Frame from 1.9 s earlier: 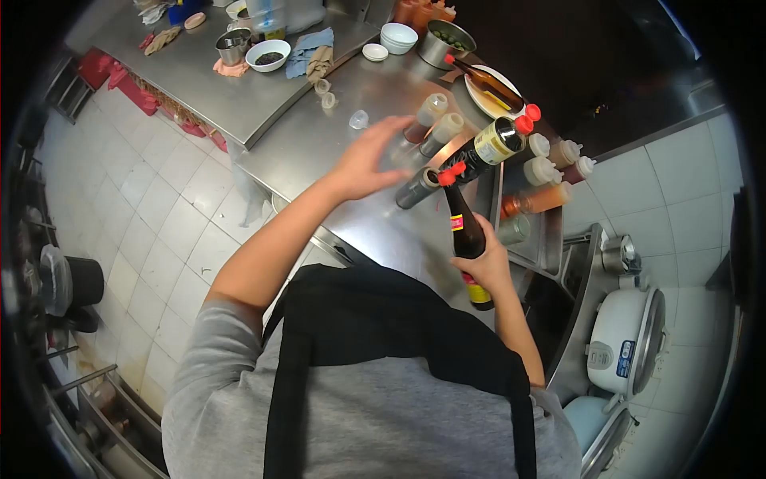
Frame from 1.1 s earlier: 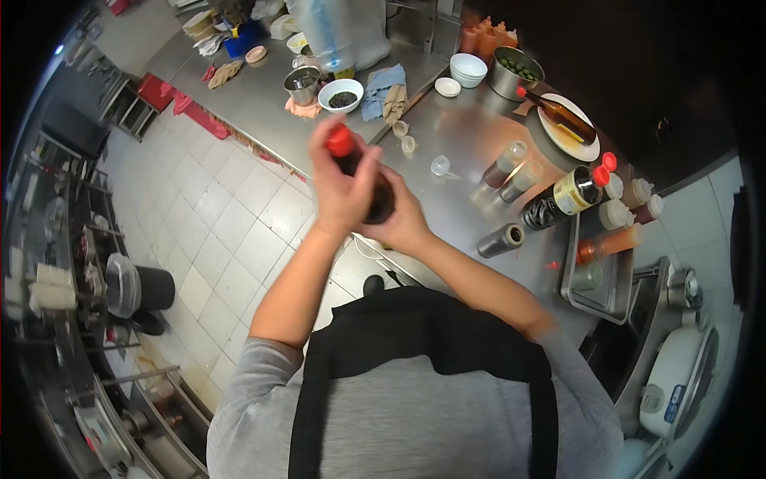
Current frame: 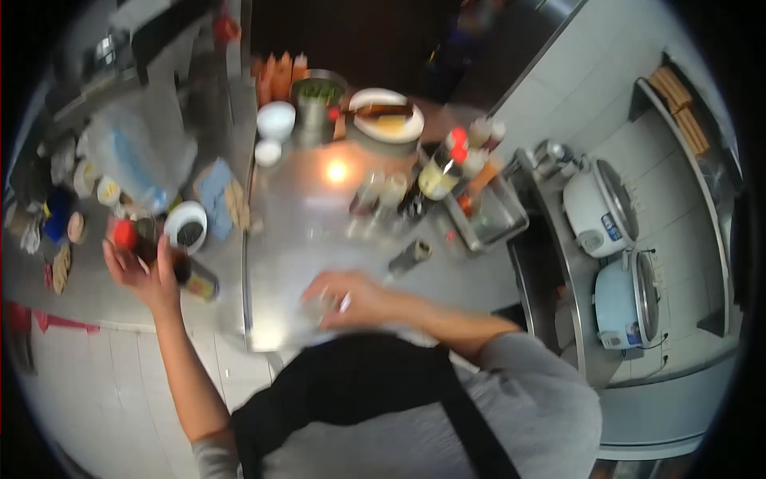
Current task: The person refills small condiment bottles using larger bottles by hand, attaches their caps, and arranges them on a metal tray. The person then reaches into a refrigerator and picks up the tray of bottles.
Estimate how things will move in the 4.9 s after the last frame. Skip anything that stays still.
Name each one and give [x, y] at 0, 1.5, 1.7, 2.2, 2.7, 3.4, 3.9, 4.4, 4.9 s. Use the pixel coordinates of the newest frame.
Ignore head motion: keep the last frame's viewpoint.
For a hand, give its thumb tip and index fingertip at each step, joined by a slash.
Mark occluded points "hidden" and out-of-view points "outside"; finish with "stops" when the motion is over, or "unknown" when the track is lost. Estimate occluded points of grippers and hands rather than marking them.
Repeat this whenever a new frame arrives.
small clear squeeze bottle of dark sauce: [409, 257] [414, 254] [412, 252] [412, 253] [407, 255] [518, 179] [480, 179] stops
small translucent nozzle cap: [321, 307] [421, 251] [425, 249] [418, 250] [416, 248] [530, 174] [489, 172] stops
left hand: [160, 236]/[106, 241] [423, 268]/[422, 241] [417, 269]/[420, 244] [418, 273]/[419, 250] [424, 270]/[413, 241] [347, 294]/[332, 267] [348, 302]/[326, 278] [435, 294]/[434, 290] [505, 277]/[502, 251]
right hand: [326, 326]/[308, 298] [425, 264]/[426, 241] [428, 264]/[427, 237] [420, 264]/[423, 240] [410, 264]/[417, 240] [516, 181]/[531, 165] [482, 183]/[496, 167] [540, 318]/[543, 318] [497, 293]/[502, 295]

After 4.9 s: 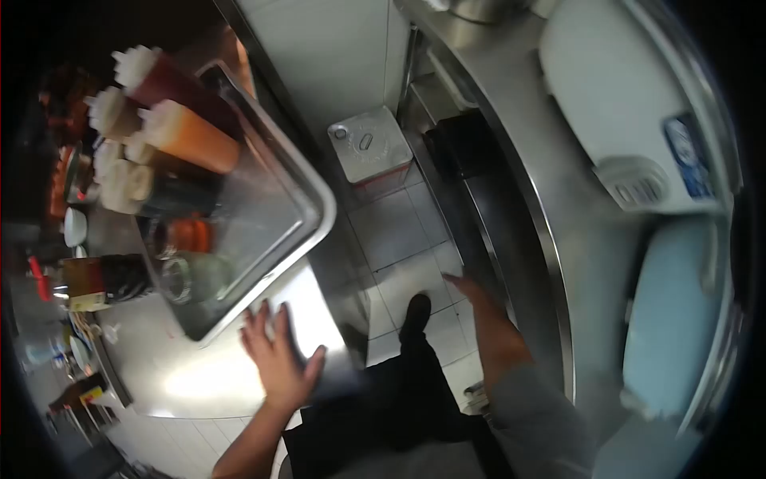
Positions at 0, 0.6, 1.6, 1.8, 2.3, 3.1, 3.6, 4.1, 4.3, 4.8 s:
large white plastic jug: hidden hidden [447, 164] [451, 169] [415, 264] outside [149, 453] [158, 441] [169, 442] [181, 444]
red jug screw cap: hidden hidden hidden hidden [436, 245] hidden [110, 478] [106, 463] [115, 463] outside
small clear squeeze bottle: [106, 295] [106, 295] [106, 295] [106, 295] [106, 295] [106, 295] [122, 332] [138, 367] stops
left hand: [316, 351]/[281, 307] [325, 344]/[272, 309] [322, 352]/[275, 311] [332, 340]/[288, 298] [320, 348]/[279, 310] [96, 347]/[63, 338] [110, 353]/[93, 330] [130, 392]/[103, 366] unknown
right hand: [441, 276]/[464, 265] [460, 155]/[470, 159] [483, 178]/[484, 179] [485, 187]/[484, 187] [421, 255]/[433, 240] outside outside/[84, 449] outside/[141, 477] outside/[151, 478] outside/[142, 471]

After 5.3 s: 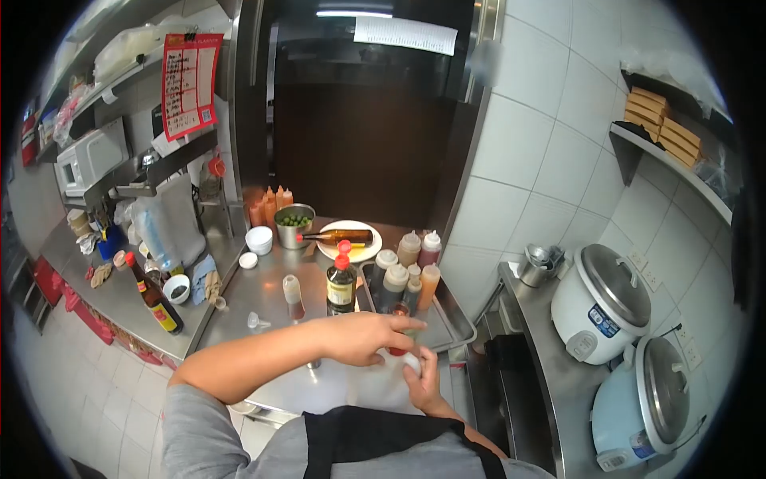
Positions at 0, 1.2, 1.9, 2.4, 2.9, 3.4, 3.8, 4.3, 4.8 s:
large white plastic jug: [381, 383] [375, 383] [385, 366] [377, 360] [372, 357] [376, 352] stops
red jug screw cap: [397, 347] hidden [250, 357] stops
left hand: [390, 364]/[414, 349] [289, 300]/[293, 308] [259, 360]/[249, 352] stops
right hand: [400, 368]/[414, 346] [329, 349]/[332, 335] [332, 334]/[336, 322] [319, 335]/[325, 324] [313, 337]/[316, 326] stops

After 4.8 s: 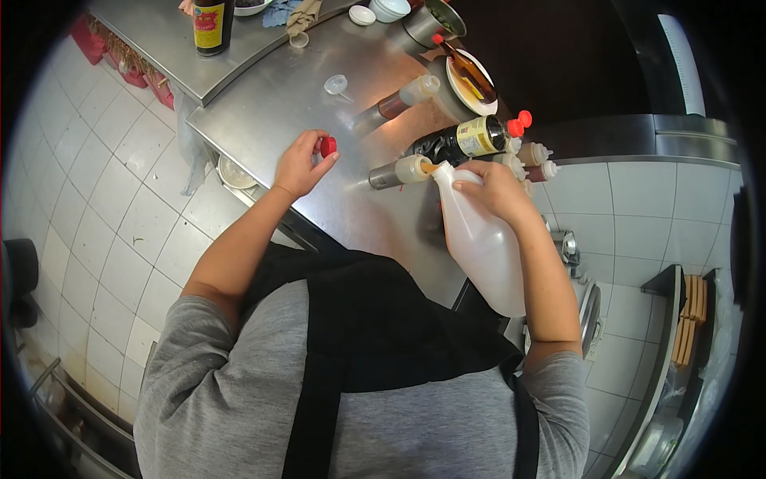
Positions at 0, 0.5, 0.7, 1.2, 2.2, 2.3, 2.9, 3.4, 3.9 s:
large white plastic jug: [483, 244] [485, 243] [485, 244] [459, 246] [487, 356] [492, 357] [512, 362] [503, 360] [440, 319]
red jug screw cap: [327, 146] [327, 146] [327, 146] [366, 128] [507, 298] [513, 301] [532, 333] [510, 329] [452, 319]
left hand: [335, 155]/[326, 137] [334, 154]/[327, 137] [334, 155]/[326, 138] [370, 147]/[371, 118] [501, 305]/[508, 298] [507, 312]/[512, 302] [526, 335]/[536, 332] [511, 336]/[516, 324] [470, 299]/[486, 283]
right hand: [459, 186]/[462, 173] [459, 187]/[461, 172] [459, 187]/[461, 172] [458, 187]/[465, 171] [502, 328]/[511, 317] [507, 332]/[515, 321] [521, 348]/[526, 337] [506, 343]/[510, 334] [448, 321]/[444, 322]

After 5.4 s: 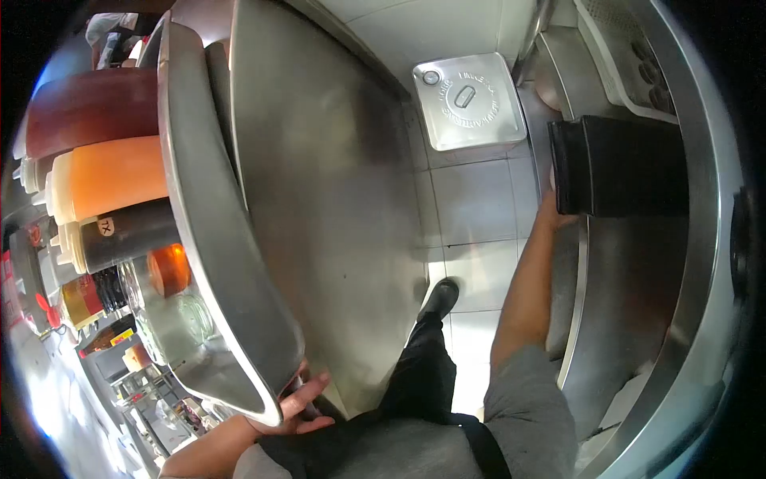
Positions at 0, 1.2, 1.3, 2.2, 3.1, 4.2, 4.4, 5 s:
dark soy sauce bottle with red flip cap: [90, 297] [90, 297] [90, 297] [149, 385] [147, 394] [151, 389] [153, 394] [139, 379]
left hand: [323, 419]/[326, 383] [213, 417]/[193, 408] [191, 404]/[173, 395] [165, 360]/[144, 339] [165, 360]/[145, 340] [144, 359]/[129, 335] [117, 387]/[94, 363] [144, 457]/[121, 459]
right hand: [568, 187]/[571, 186] [169, 448]/[120, 432] [129, 395]/[77, 360] [170, 403]/[129, 385] [168, 418]/[121, 391] [173, 414]/[126, 388] [169, 413]/[129, 393] [178, 406]/[160, 402]

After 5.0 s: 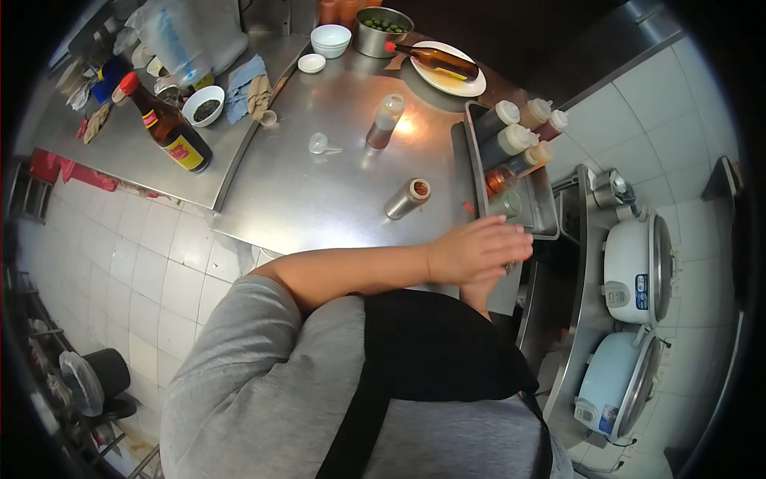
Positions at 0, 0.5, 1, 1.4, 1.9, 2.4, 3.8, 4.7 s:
dark soy sauce bottle with red flip cap: [388, 211] [320, 195] [244, 148] [245, 149] [241, 160] stops
small translucent nozzle cap: [268, 119] [268, 119] [262, 112] [272, 115] [460, 144] [444, 187] [422, 185] [422, 188]
left hand: [501, 273]/[529, 251] [330, 204]/[305, 166] [258, 147]/[220, 114] [259, 146]/[219, 117] [266, 93]/[250, 115] [273, 116]/[250, 109] [413, 214]/[412, 190] [408, 218]/[412, 187]
right hand: [453, 255]/[486, 235] [333, 230]/[327, 172] [251, 126]/[262, 103] [267, 105]/[275, 103] [463, 152]/[454, 121] [437, 200]/[433, 170] [409, 202]/[418, 177] [407, 206]/[424, 186]

